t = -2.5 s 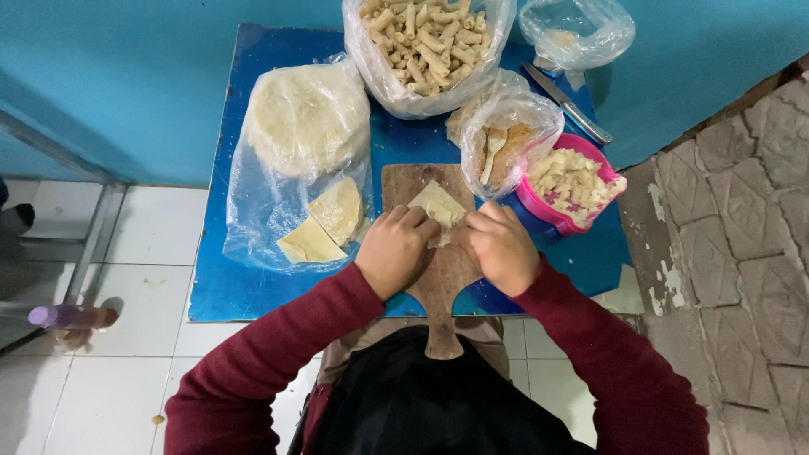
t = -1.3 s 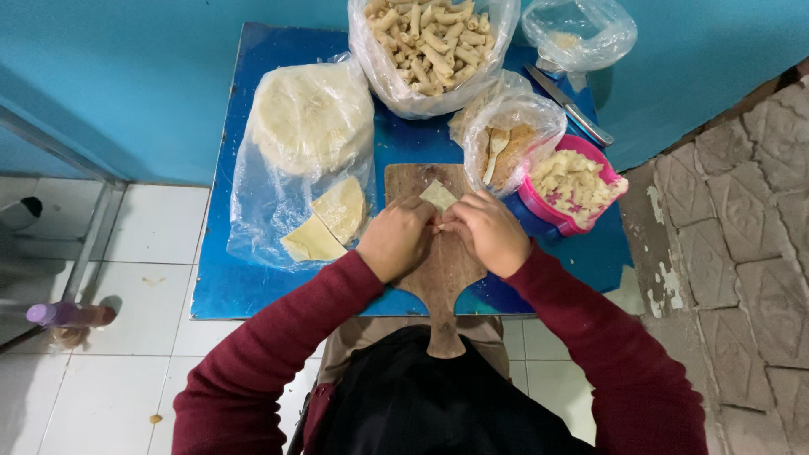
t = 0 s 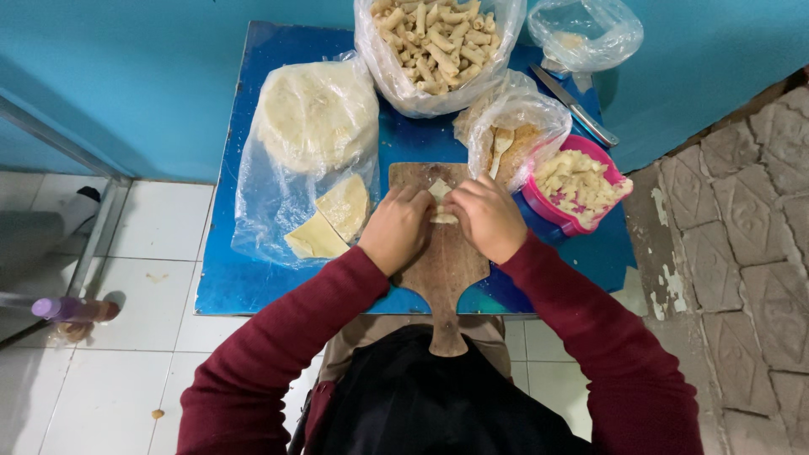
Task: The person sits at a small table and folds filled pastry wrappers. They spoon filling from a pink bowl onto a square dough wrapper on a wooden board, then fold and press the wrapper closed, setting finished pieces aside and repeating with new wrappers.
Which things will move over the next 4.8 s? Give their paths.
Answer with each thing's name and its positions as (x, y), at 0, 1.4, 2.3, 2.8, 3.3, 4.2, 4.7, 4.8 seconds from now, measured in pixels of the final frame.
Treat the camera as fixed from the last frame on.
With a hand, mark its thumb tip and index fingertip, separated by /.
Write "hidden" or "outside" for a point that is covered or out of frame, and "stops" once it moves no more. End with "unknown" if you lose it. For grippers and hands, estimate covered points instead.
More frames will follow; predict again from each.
white plastic spoon: (499, 150) (499, 150) (495, 146) (519, 136) (531, 139) (517, 163) (457, 209) (484, 177)
left hand: (427, 217)/(427, 210) (426, 204)/(435, 164) (404, 41)/outside (427, 189)/(426, 175) (430, 209)/(418, 193) (423, 201)/(420, 187) (429, 199)/(424, 184) (431, 198)/(426, 183)
right hand: (446, 207)/(450, 203) (452, 187)/(449, 165) (489, 177)/(483, 178) (519, 128)/(529, 128) (522, 132)/(529, 132) (551, 131)/(540, 145) (482, 216)/(474, 214) (503, 188)/(500, 186)

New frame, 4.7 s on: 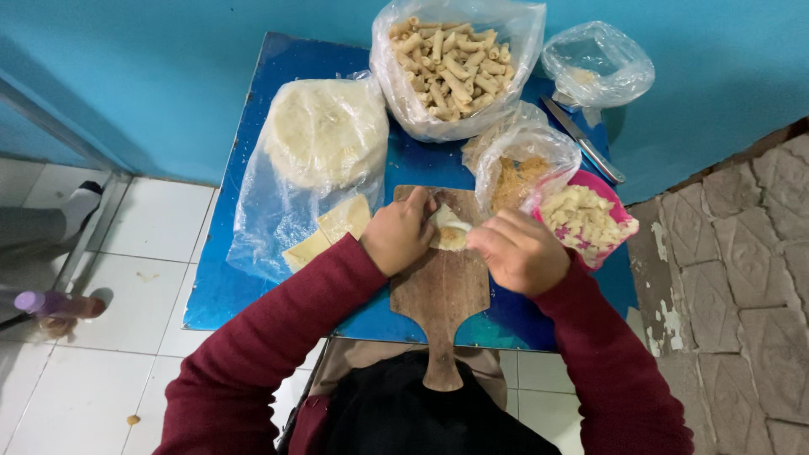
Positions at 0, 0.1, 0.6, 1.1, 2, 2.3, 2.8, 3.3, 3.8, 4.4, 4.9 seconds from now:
triangular pastry wrapper (small roll): (449, 230) (449, 230) (451, 233) (451, 234) (449, 222) (447, 223) (445, 217) (440, 218) (444, 212) (442, 206) (449, 200)
white plastic spoon: (460, 235) (489, 205) (504, 190) stops
left hand: (431, 221)/(427, 206) (434, 220)/(429, 205) (438, 223)/(443, 206) (439, 232)/(448, 213) (441, 234)/(437, 225) (441, 223)/(435, 212) (439, 221)/(436, 218) (435, 219)/(434, 212) (435, 208)/(433, 206) (433, 202)/(440, 196) (437, 210)/(441, 191)
right hand: (485, 244)/(476, 241) (507, 217)/(505, 215) (467, 234)/(479, 233) (462, 229)/(471, 220) (457, 240)/(461, 229) (454, 228)/(461, 225) (452, 222)/(454, 222) (454, 218)/(453, 215) (457, 212)/(451, 208) (461, 215)/(448, 200) (466, 202)/(459, 176)

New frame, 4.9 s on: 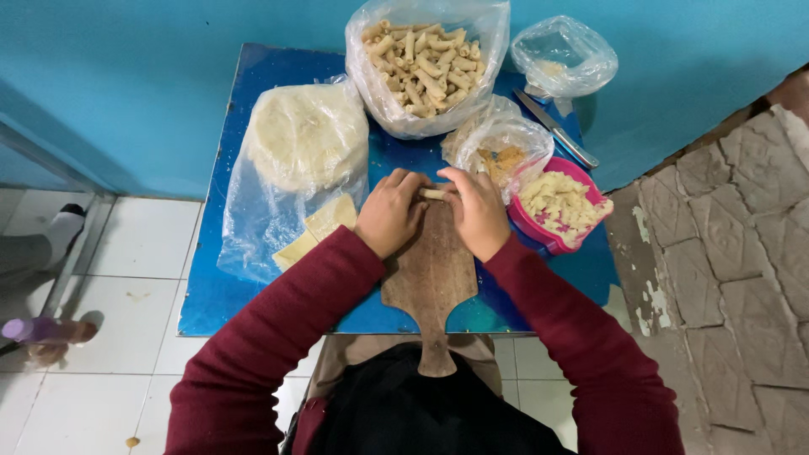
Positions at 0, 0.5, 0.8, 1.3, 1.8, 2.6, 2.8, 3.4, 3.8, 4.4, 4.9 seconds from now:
small stack of cut pastry wrappers: (295, 252) (295, 252) (295, 252) (306, 251) (378, 226) (428, 186) (418, 173) (393, 162) (422, 191) (424, 203) (425, 204)
left hand: (423, 205)/(425, 186) (429, 145)/(438, 146) (399, 118)/(417, 82) (301, 245)/(285, 238) (366, 225)/(355, 213) (411, 197)/(415, 153) (403, 186)/(405, 144) (385, 165)/(383, 123) (417, 203)/(417, 144) (417, 205)/(410, 148) (419, 211)/(415, 154)
right hand: (450, 196)/(441, 171) (473, 178)/(480, 154) (498, 186)/(505, 162) (543, 168)/(550, 148) (473, 192)/(479, 179) (457, 160)/(449, 162) (501, 144)/(494, 143) (413, 225)/(422, 220) (423, 204)/(428, 197) (433, 193)/(427, 195) (425, 200)/(422, 198)

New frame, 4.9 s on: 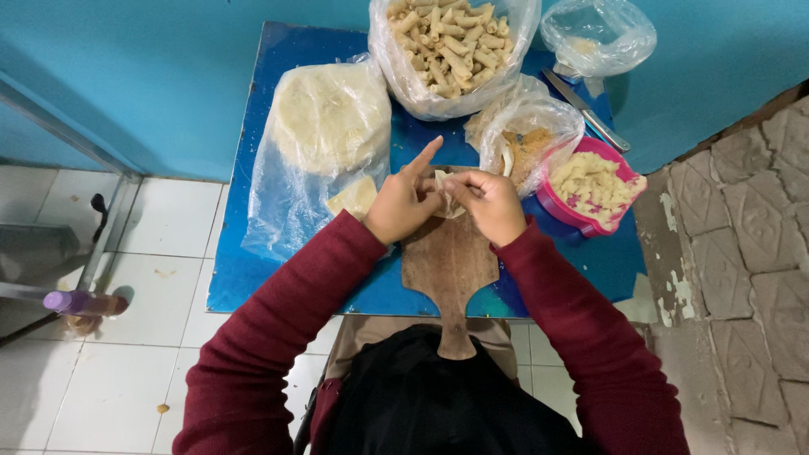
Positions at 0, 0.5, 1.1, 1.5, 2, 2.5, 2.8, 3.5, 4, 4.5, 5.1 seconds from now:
small stack of cut pastry wrappers: (445, 188) (443, 178) (421, 158) (417, 162) (465, 188) (449, 211) (452, 209) (453, 220) (449, 208) (456, 212) (450, 209)
left hand: (439, 195)/(436, 136) (431, 180)/(433, 139) (408, 155)/(414, 119) (420, 156)/(411, 114) (449, 198)/(465, 151) (451, 197)/(464, 161) (445, 189)/(447, 174) (452, 211)/(463, 194) (451, 188)/(443, 181) (452, 203)/(459, 207) (441, 218)/(437, 212)
right hand: (446, 184)/(442, 182) (481, 152)/(472, 157) (459, 195)/(461, 193) (438, 224)/(440, 220) (506, 170)/(465, 183) (479, 188)/(452, 189) (464, 204)/(464, 172) (473, 196)/(467, 162) (462, 207)/(464, 196) (474, 212)/(472, 203) (469, 216)/(465, 193)

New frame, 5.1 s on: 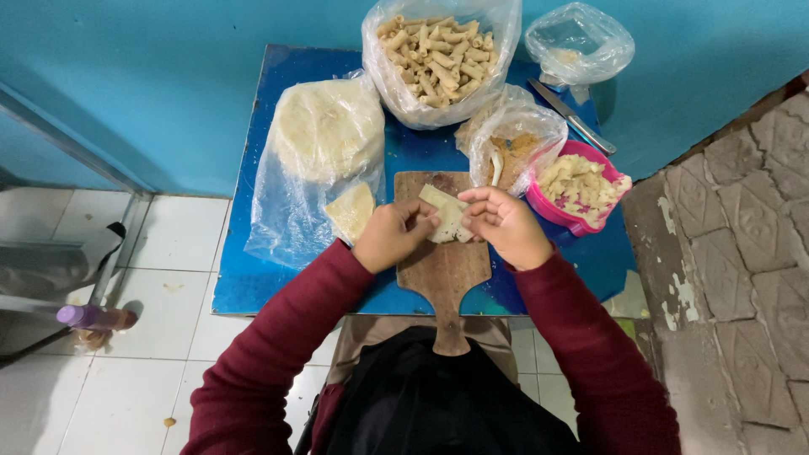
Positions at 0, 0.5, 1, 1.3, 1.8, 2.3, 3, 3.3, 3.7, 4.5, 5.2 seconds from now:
left hand: (437, 223)/(434, 218) (433, 224)/(421, 221) (440, 225)/(418, 211) (437, 225)/(418, 210) (431, 221)/(416, 206) (423, 216)/(413, 201) (425, 217)/(415, 204) (423, 217)/(413, 203) (423, 217)/(413, 203) (422, 220)/(415, 200) (433, 230)/(422, 194)
right hand: (465, 221)/(461, 199) (456, 216)/(453, 192) (532, 203)/(549, 179) (535, 210)/(550, 186) (533, 208)/(544, 198) (537, 208)/(561, 210) (535, 215)/(558, 208) (541, 225)/(568, 213) (550, 229)/(568, 213) (525, 214)/(541, 197) (472, 214)/(452, 206)

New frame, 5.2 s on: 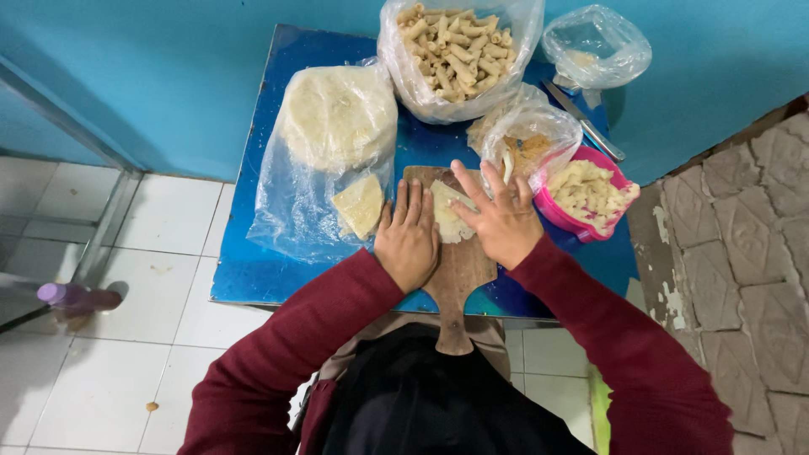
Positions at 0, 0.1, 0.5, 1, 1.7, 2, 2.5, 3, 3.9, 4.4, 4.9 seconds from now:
right hand: (475, 213)/(455, 203) (474, 209)/(465, 203) (481, 209)/(443, 209) (472, 176)/(433, 167) (484, 191)/(450, 172) (480, 228)/(457, 206) (493, 231)/(456, 217) (488, 239)/(468, 221) (496, 247)/(468, 221) (483, 257)/(470, 219) (502, 254)/(478, 233)

